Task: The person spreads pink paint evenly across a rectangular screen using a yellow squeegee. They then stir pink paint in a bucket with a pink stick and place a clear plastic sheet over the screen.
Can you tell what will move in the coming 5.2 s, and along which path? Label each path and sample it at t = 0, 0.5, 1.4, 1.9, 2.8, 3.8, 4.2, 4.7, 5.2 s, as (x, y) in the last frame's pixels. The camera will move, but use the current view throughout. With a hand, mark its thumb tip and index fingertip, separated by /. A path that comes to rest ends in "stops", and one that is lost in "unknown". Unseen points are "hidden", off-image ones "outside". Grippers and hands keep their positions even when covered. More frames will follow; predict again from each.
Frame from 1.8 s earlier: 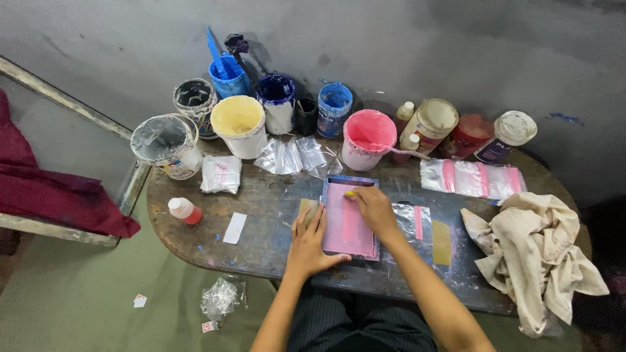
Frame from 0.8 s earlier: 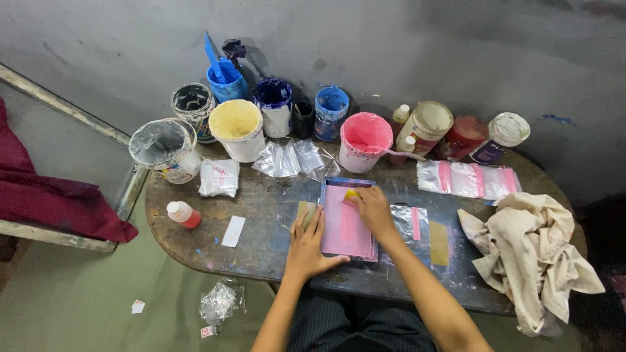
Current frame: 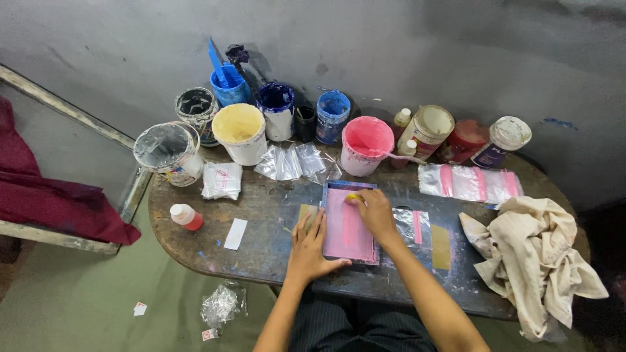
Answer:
yellow squeegee: (353, 198) (349, 195) (340, 191) (335, 237) (342, 249) (359, 237) (358, 202) (359, 248) (343, 207)
right hand: (350, 201)/(352, 198) (349, 197)/(347, 196) (343, 192)/(340, 189) (345, 240)/(334, 239) (349, 251)/(340, 248) (366, 240)/(359, 239) (363, 205)/(357, 205) (364, 252)/(358, 249) (350, 210)/(341, 210)

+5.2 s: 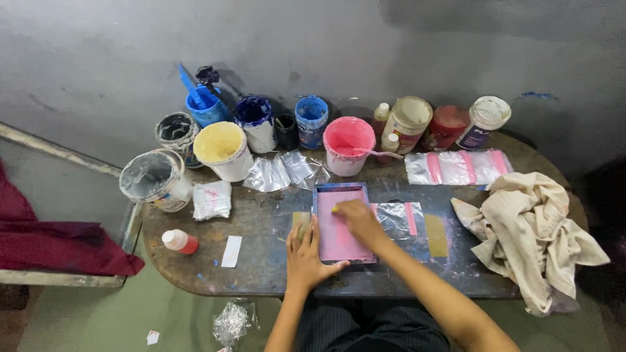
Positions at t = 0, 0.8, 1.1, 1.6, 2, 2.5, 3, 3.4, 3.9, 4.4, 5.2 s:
yellow squeegee: (335, 209) (331, 193) (335, 243) (322, 195) (326, 253) (335, 201) (341, 225) (344, 215) (353, 230) (349, 232) (342, 232)
left hand: (347, 267)/(317, 220) (348, 267)/(317, 219) (347, 268)/(317, 221) (348, 267)/(313, 217) (343, 268)/(313, 219) (349, 267)/(312, 217) (346, 266)/(311, 217) (345, 266)/(311, 217) (345, 265)/(312, 216) (337, 223)/(322, 204) (326, 221)/(316, 202)
right hand: (342, 211)/(334, 212) (336, 194)/(330, 195) (341, 244)/(335, 246) (326, 195)/(320, 197) (332, 254)/(328, 257) (338, 201)/(333, 202) (351, 229)/(343, 227) (353, 215)/(342, 216) (355, 233)/(351, 231) (354, 232)/(345, 232) (350, 233)/(340, 233)

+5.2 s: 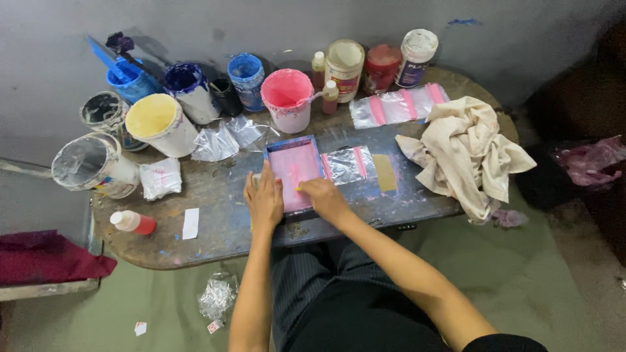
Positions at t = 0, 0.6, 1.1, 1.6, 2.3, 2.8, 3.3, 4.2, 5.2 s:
yellow squeegee: (299, 189) (298, 187) (298, 180) (293, 158) (299, 192) (290, 180) (282, 155) (290, 151) (297, 159)
right hand: (307, 188)/(298, 190) (301, 187)/(294, 186) (303, 181)/(296, 181) (294, 160)/(293, 160) (307, 192)/(296, 193) (298, 181)/(289, 183) (288, 155)/(281, 155) (293, 150)/(288, 152) (301, 158)/(294, 163)

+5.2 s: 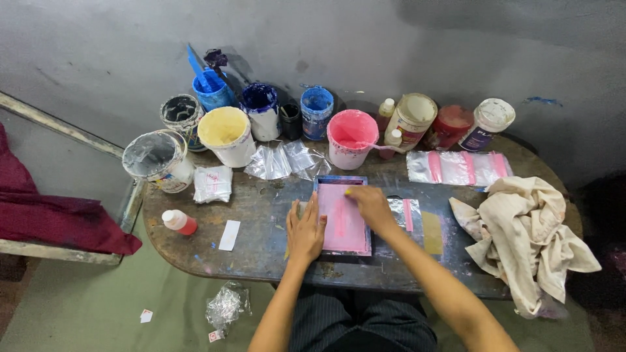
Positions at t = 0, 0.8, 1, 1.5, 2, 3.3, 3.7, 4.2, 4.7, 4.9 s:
yellow squeegee: (348, 193) (350, 188) (348, 221) (344, 189) (342, 229) (337, 193) (335, 232) (345, 233) (348, 196) (347, 223)
left hand: (326, 216)/(316, 195) (326, 217)/(316, 197) (326, 217)/(317, 197) (319, 201)/(317, 184) (321, 190)/(320, 175) (317, 193)/(317, 174) stops
right hand: (353, 193)/(345, 195) (353, 189)/(346, 191) (355, 222)/(345, 223) (345, 192)/(340, 189) (349, 230)/(340, 228) (338, 196)/(333, 195) (340, 237)/(335, 233) (349, 236)/(343, 232) (349, 200)/(345, 198) (351, 226)/(346, 224)

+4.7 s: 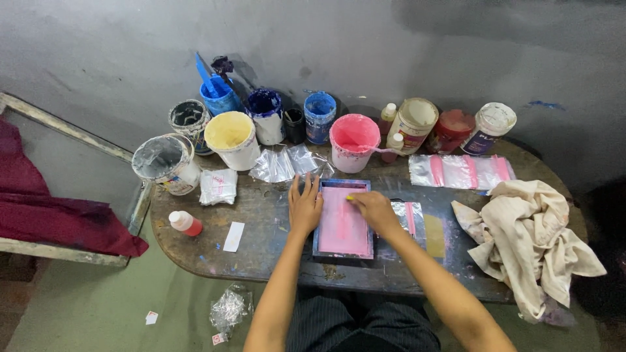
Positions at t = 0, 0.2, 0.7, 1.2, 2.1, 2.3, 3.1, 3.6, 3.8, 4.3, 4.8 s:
yellow squeegee: (350, 198) (349, 224) (350, 223) (344, 219) (346, 242) (348, 218) (347, 226) (344, 206) (344, 242) (339, 201) (338, 211)
left hand: (320, 195)/(318, 177) (320, 195)/(317, 176) (348, 250)/(311, 206) (356, 261)/(315, 215) stops
right hand: (352, 201)/(348, 200) (353, 227)/(348, 225) (353, 227)/(348, 224) (346, 225)/(341, 222) (354, 253)/(346, 243) (352, 222)/(347, 219) (350, 230)/(347, 229) (352, 210)/(343, 209) (354, 245)/(343, 242) (344, 204)/(337, 202) (345, 213)/(338, 213)

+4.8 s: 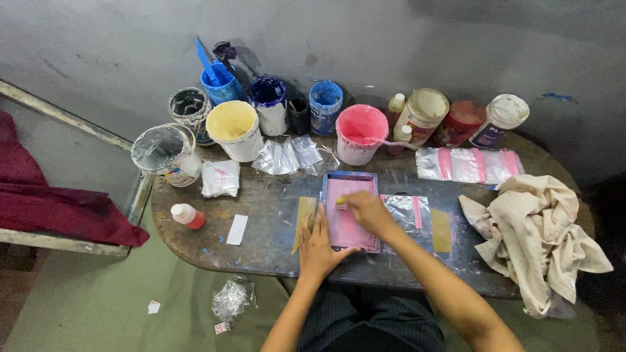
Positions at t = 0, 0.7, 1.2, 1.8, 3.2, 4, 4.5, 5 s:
yellow squeegee: (340, 201) (345, 235) (347, 206) (356, 181) (353, 241) (350, 201) (340, 207) (345, 179)
right hand: (348, 204)/(340, 204) (350, 237)/(343, 233) (354, 210)/(345, 208) (361, 182)/(355, 183) (360, 245)/(353, 240) (351, 203)/(349, 200) (351, 211)/(339, 207) (351, 182)/(343, 182)

